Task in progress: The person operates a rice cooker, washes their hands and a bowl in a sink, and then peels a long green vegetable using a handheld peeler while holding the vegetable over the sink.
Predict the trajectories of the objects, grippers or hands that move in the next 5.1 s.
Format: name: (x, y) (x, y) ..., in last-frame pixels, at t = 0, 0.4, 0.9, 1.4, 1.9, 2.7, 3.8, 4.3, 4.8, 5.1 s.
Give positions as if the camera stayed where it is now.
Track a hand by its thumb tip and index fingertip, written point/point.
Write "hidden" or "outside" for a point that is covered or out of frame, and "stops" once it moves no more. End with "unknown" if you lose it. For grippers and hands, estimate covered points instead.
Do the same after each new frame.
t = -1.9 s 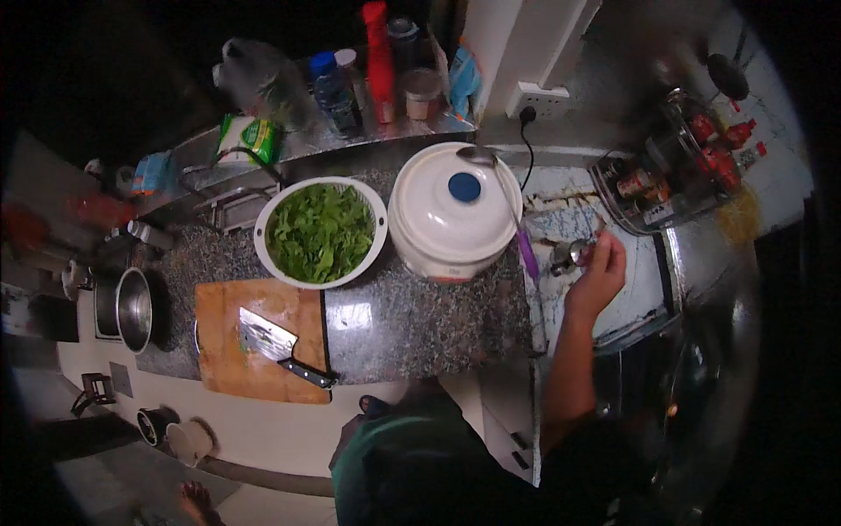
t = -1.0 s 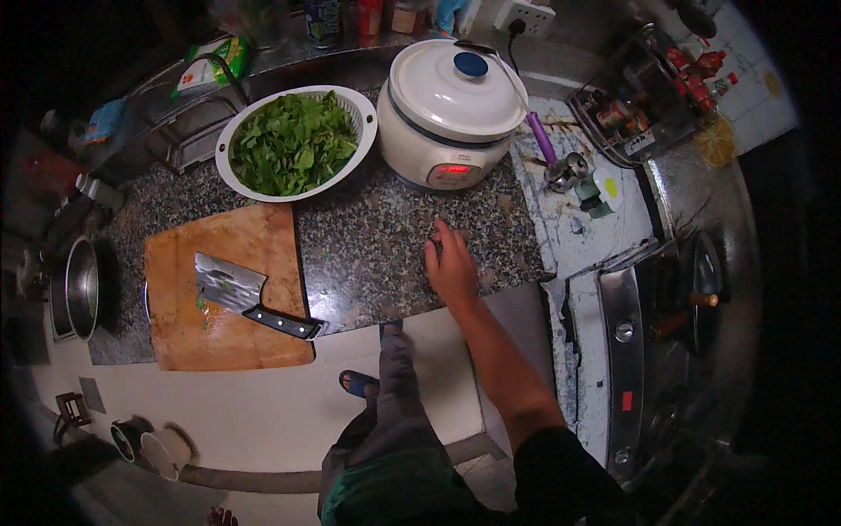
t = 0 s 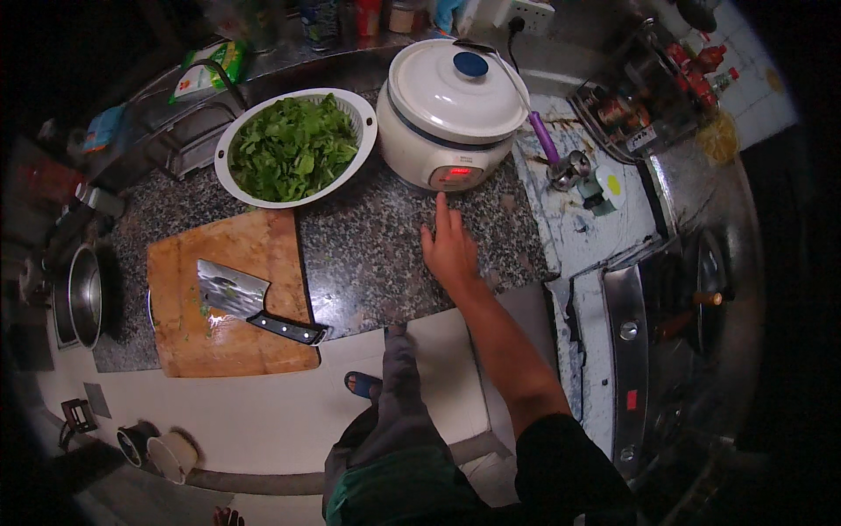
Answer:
left hand: (218, 518)/(215, 508) (213, 515)/(214, 502) (214, 510)/(220, 498) (214, 510)/(215, 499) (206, 502)/(213, 493) (206, 499)/(213, 490) stops
right hand: (427, 231)/(445, 195) (433, 243)/(450, 209) (433, 239)/(452, 203) (445, 233)/(466, 198) (444, 228)/(464, 193) (437, 232)/(455, 194) (435, 231)/(453, 195) (432, 226)/(449, 187) stops

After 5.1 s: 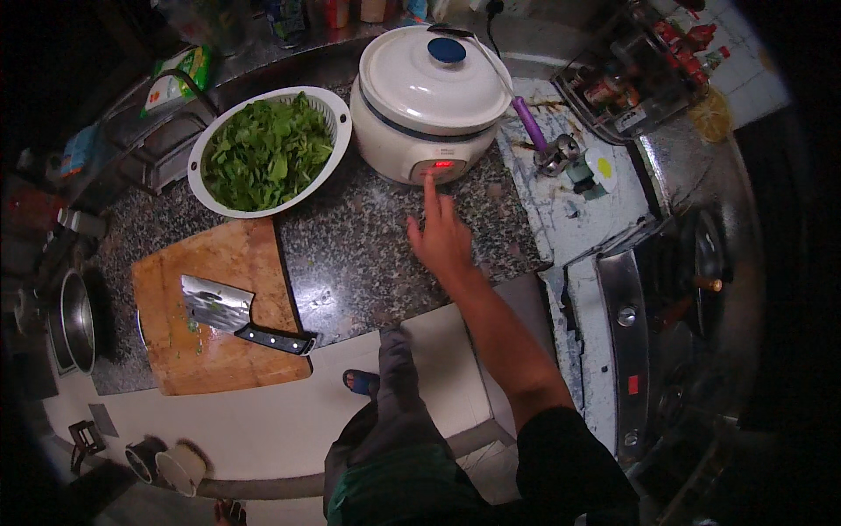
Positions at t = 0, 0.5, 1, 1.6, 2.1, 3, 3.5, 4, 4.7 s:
cleaver with black handle: (234, 313) (234, 313) (234, 313) (234, 313) (234, 313) (252, 306) (210, 296) (244, 165) hidden
chopped green leaf scraps: (193, 325) (193, 325) (193, 325) (193, 325) (193, 325) (202, 322) (189, 304) (231, 164) hidden
left hand: (216, 508)/(218, 498) (215, 508)/(220, 499) (216, 502)/(221, 495) (172, 436)/(174, 420) (203, 251)/(193, 215) (211, 329)/(205, 321) (201, 298)/(204, 298) (244, 179)/(242, 168) (301, 135)/(299, 129)
right hand: (415, 222)/(433, 179) (409, 270)/(422, 235) (376, 362)/(375, 339) (301, 424)/(297, 404) (268, 169)/(271, 174) (279, 331)/(280, 325) (247, 349)/(244, 325) (295, 236)/(274, 204) (311, 316)/(292, 301)

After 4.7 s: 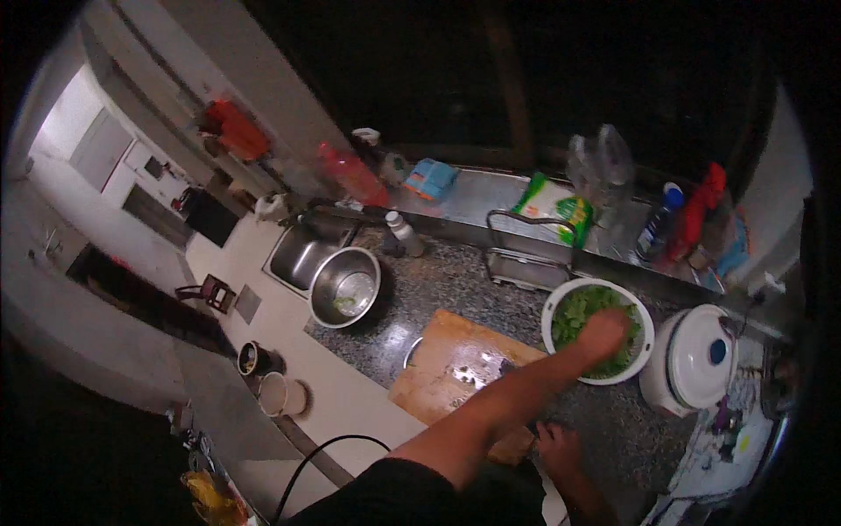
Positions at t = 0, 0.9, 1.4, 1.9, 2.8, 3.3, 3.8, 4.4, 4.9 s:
left hand: (616, 335)/(616, 328) (292, 394)/(297, 396) (273, 398)/(277, 402) (272, 362)/(274, 366) (313, 286)/(319, 288) (299, 265)/(301, 266) (321, 242)/(326, 242) (338, 235)/(339, 238) (330, 251)/(333, 253)
right hand: (543, 440)/(541, 426) (403, 360)/(410, 349) (358, 303)/(378, 300) (351, 316)/(352, 314) (581, 333)/(603, 319) (317, 256)/(325, 248) (299, 229)/(311, 220) (323, 240)/(331, 236) (344, 269)/(347, 270)

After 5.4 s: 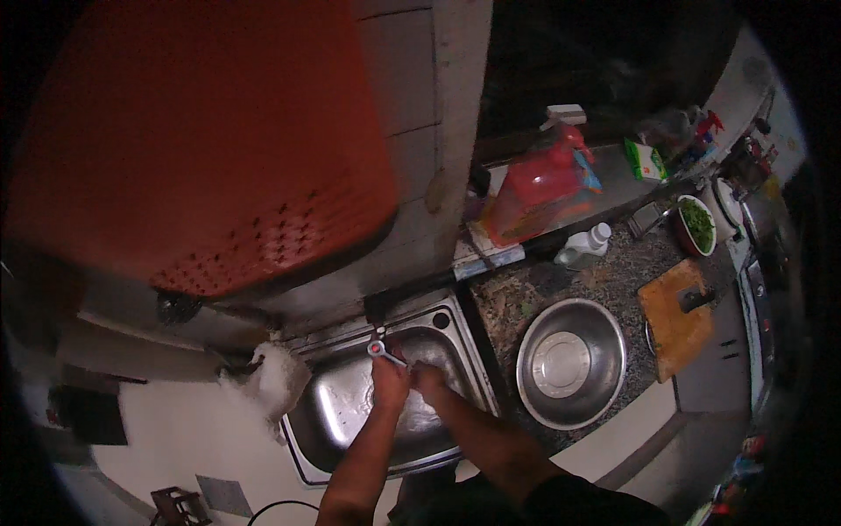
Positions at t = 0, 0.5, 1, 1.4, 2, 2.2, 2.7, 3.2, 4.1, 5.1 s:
stainless steel bowl: (572, 364) (572, 364) (572, 364) (566, 364) (425, 393) (411, 388) (359, 433) (480, 440) (639, 276) (639, 276)
small green stalk piece: hidden hidden hidden hidden (588, 315) (588, 315) (588, 315) (588, 315) (588, 315) (437, 399)
left hand: (398, 356)/(380, 336) (392, 351)/(402, 348) (389, 351)/(393, 348) (368, 346)/(382, 352) (383, 423)/(378, 415) (365, 418)/(361, 414) (308, 390)/(301, 380) (383, 363)/(363, 351) (288, 423)/(266, 407) (416, 418)/(407, 398)
right hand: (410, 369)/(412, 369) (393, 349)/(388, 351) (447, 373)/(451, 359) (610, 375)/(616, 364) (477, 380)/(478, 373) (463, 377)/(465, 369) (407, 437)/(398, 450) (534, 437)/(532, 422) (637, 332)/(635, 331) (449, 395)/(449, 401)

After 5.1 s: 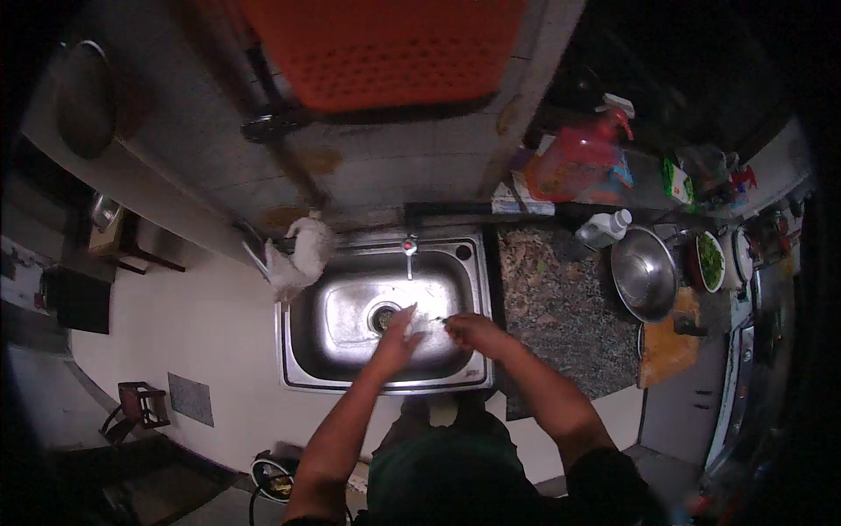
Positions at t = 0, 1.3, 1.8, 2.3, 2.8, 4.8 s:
stainless steel bowl: (644, 274) (644, 274) (644, 274) (644, 274) (644, 274) (573, 315)
small green stalk piece: (443, 320) hidden (419, 288) (542, 315) (665, 323) hidden
left hand: (415, 336)/(413, 315) (430, 274)/(431, 278) (411, 291)/(411, 296) (538, 315)/(531, 317) (649, 307)/(642, 310) (556, 359)/(546, 354)
right hand: (452, 321)/(451, 329) (414, 274)/(424, 245) (420, 302)/(428, 291) (531, 314)/(523, 309) (667, 333)/(667, 326) (691, 321)/(690, 320)

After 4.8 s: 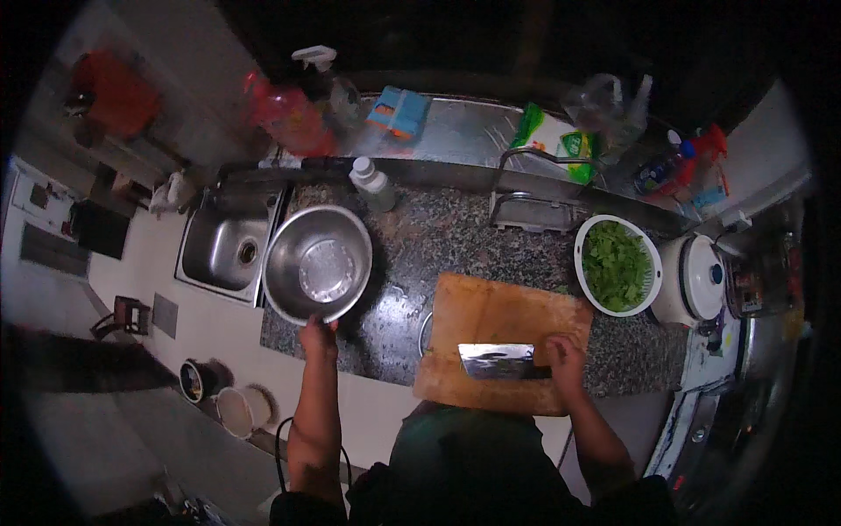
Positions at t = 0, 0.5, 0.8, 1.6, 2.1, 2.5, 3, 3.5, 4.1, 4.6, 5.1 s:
left hand: (317, 311)/(314, 304) (286, 337)/(291, 332) (174, 479)/(172, 470) outside outside (496, 509)/(490, 498) (488, 506)/(484, 497) (483, 520)/(480, 511) (437, 510)/(441, 501) (440, 513)/(445, 504) outside
right hand: (551, 345)/(553, 343) (553, 367)/(555, 362) (535, 399)/(534, 392) (390, 507)/(386, 501) (374, 484)/(372, 480) (357, 489)/(356, 487) (329, 451)/(327, 448) (332, 476)/(330, 473) outside/(298, 524) outside outside

